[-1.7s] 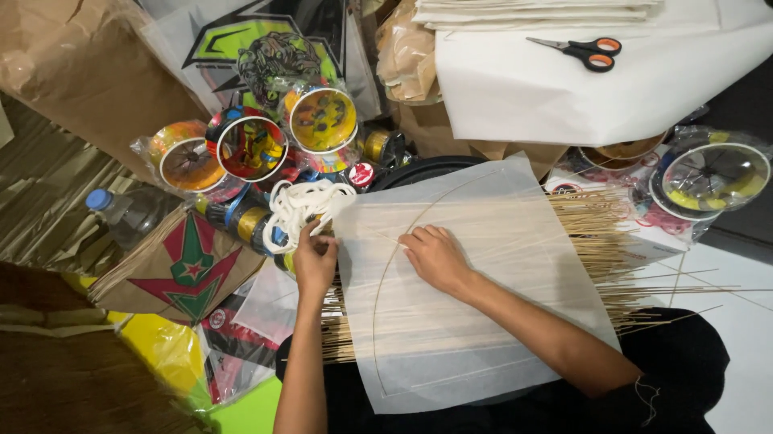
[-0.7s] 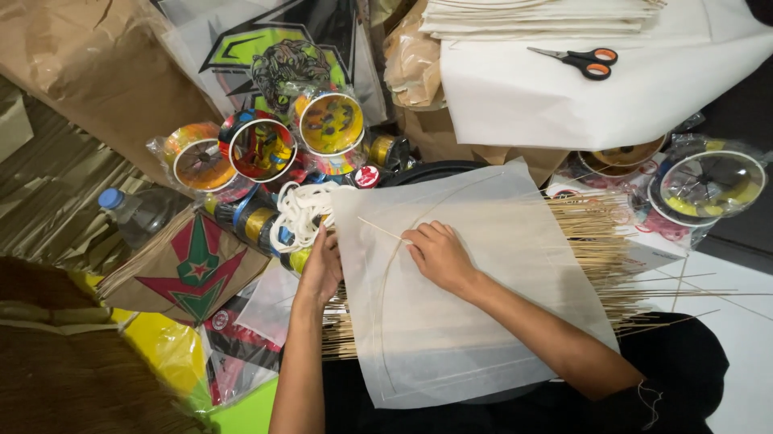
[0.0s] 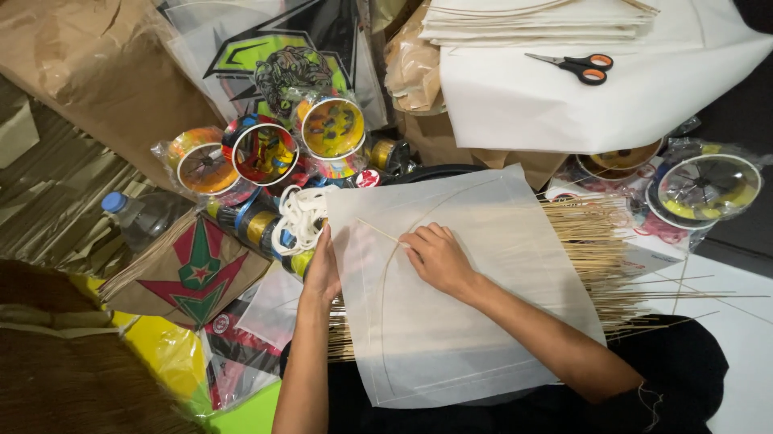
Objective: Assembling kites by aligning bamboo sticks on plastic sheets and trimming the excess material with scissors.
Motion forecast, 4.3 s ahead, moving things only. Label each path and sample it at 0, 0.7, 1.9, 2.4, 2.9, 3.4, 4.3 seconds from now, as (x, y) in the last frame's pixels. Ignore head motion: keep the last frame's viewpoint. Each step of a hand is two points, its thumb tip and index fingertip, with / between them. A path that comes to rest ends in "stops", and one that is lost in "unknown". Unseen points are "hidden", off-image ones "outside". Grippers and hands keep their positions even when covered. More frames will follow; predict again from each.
translucent white plastic kite sheet: (461, 287) (451, 282) (300, 207) (386, 116) (429, 151) (470, 214) (475, 221)
bowed bamboo kite frame: (437, 265) (426, 261) (328, 162) (485, 142) (541, 165) (536, 193) (503, 191)
left hand: (325, 221)/(352, 224) (312, 213)/(339, 209) (346, 39)/outside (592, 92)/outside (678, 99)/outside (678, 153)/(586, 53) (432, 195)/(411, 148)
right hand: (408, 249)/(401, 241) (363, 233)/(360, 216) (324, 66)/(315, 24) outside/(450, 54) (598, 4)/(532, 35) (582, 89)/(582, 100) (591, 152)/(596, 151)

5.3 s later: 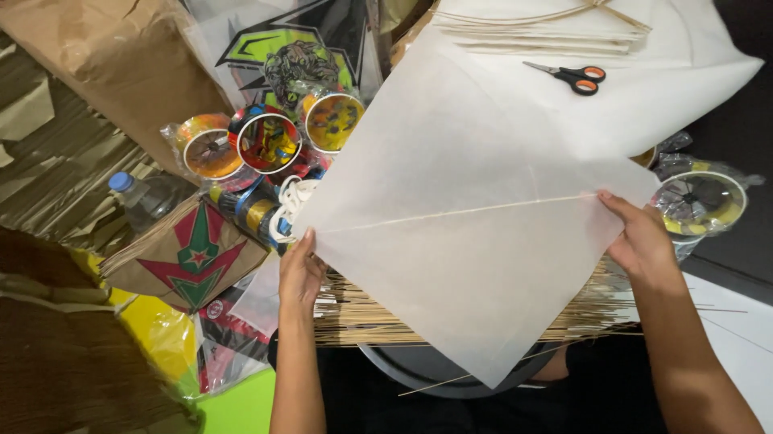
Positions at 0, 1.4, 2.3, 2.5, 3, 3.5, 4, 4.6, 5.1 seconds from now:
translucent white plastic kite sheet: (465, 207) (452, 229) (444, 261) stops
bowed bamboo kite frame: (495, 206) (487, 223) (472, 248) stops
left hand: (306, 234)/(314, 236) (330, 236)/(279, 216) (442, 288)/(431, 248) (441, 290)/(428, 250) stops
right hand: (608, 196)/(608, 188) (594, 216)/(584, 214) (556, 240)/(560, 241) (565, 235)/(571, 231) (502, 267)/(501, 239) (500, 270)/(496, 245) (510, 266)/(511, 245) (509, 270)/(508, 246) (525, 265)/(539, 235)

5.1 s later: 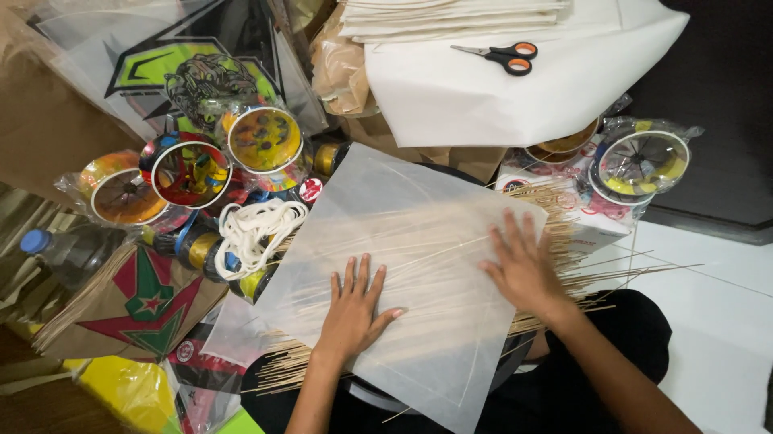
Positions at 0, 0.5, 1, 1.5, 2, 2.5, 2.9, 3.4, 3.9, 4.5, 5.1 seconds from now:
left hand: (402, 310)/(382, 267) (398, 312)/(372, 266) (435, 319)/(410, 268) (377, 329)/(349, 283) (318, 338)/(286, 300) (334, 328)/(303, 292) (363, 327)/(336, 290) (313, 328)/(277, 301) (352, 299)/(358, 290) (365, 293)/(368, 291) (379, 287)/(368, 303)
right hand: (483, 261)/(493, 226) (478, 267)/(487, 227) (436, 296)/(433, 257) (444, 294)/(439, 257) (448, 293)/(442, 256) (429, 298)/(428, 260) (404, 309)/(398, 269) (455, 292)/(450, 251) (426, 276)/(418, 278) (420, 262)/(420, 269) (409, 274)/(412, 281)

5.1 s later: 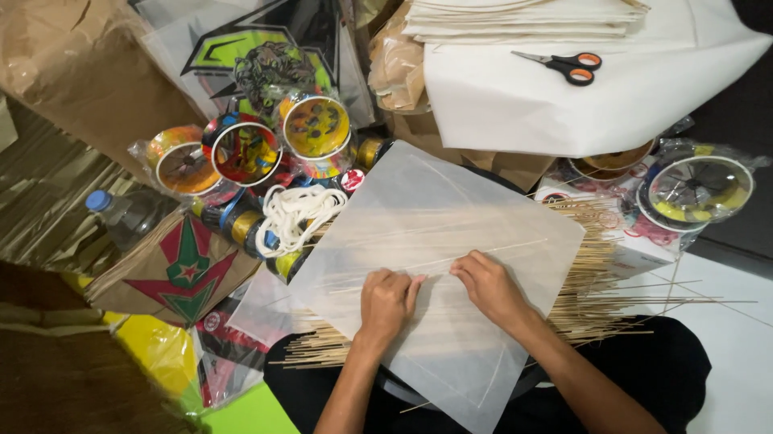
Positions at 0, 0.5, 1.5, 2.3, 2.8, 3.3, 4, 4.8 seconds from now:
left hand: (423, 278)/(410, 292) (429, 279)/(422, 258) (383, 300)/(361, 271) (334, 279)/(332, 279) (311, 284)/(311, 283) (311, 283)/(303, 281) (304, 277)/(286, 264) (313, 273)/(285, 264)
right hand: (454, 269)/(457, 276) (433, 288)/(427, 261) (507, 273)/(504, 246) (530, 251)/(536, 252) (522, 249)/(523, 245) (506, 244)/(507, 238) (453, 251)/(452, 243) (332, 281)/(325, 276)

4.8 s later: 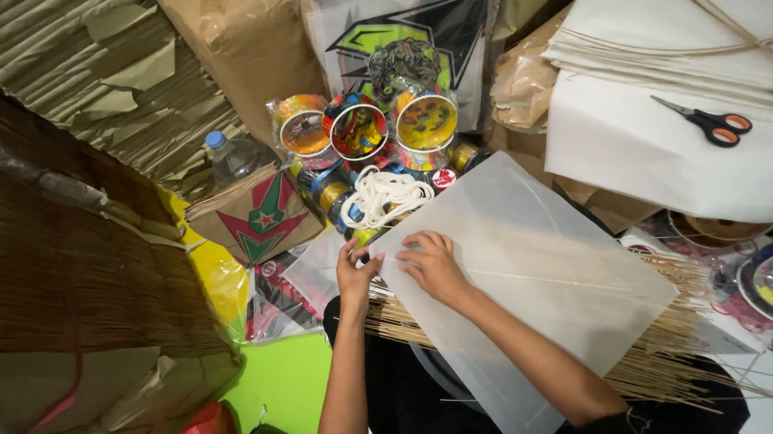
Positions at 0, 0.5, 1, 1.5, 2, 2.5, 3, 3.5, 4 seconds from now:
right hand: (402, 267)/(397, 261) (398, 254)/(400, 256) (396, 255)/(402, 263) (406, 260)/(403, 252) (395, 282)/(383, 259) (408, 283)/(398, 261) (431, 287)/(419, 266) (447, 288)/(436, 268) (475, 294)/(465, 275)

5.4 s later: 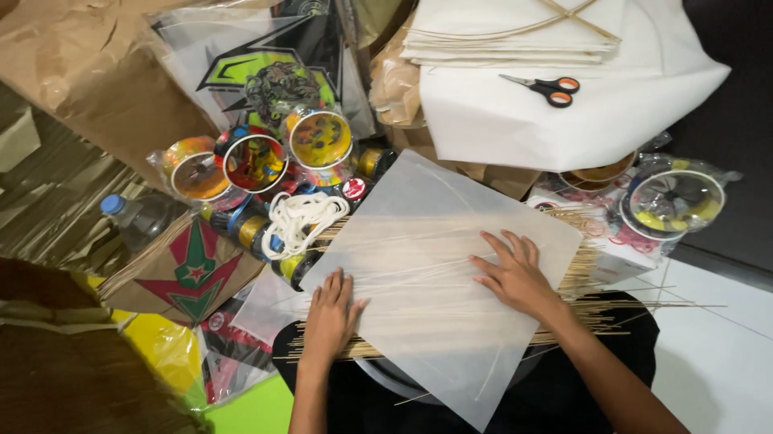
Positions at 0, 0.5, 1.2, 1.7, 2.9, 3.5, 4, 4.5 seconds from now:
left hand: (365, 302)/(348, 276) (368, 301)/(351, 275) (371, 302)/(355, 276) (371, 301)/(354, 276) (368, 301)/(351, 275) (337, 301)/(326, 284) (328, 301)/(309, 289) (342, 287)/(336, 292)
right hand: (476, 279)/(472, 260) (526, 267)/(521, 250) (554, 258)/(552, 245) (554, 255)/(555, 241) (540, 261)/(536, 248) (538, 265)/(536, 249) (538, 266)/(535, 250) (532, 259)/(534, 255)

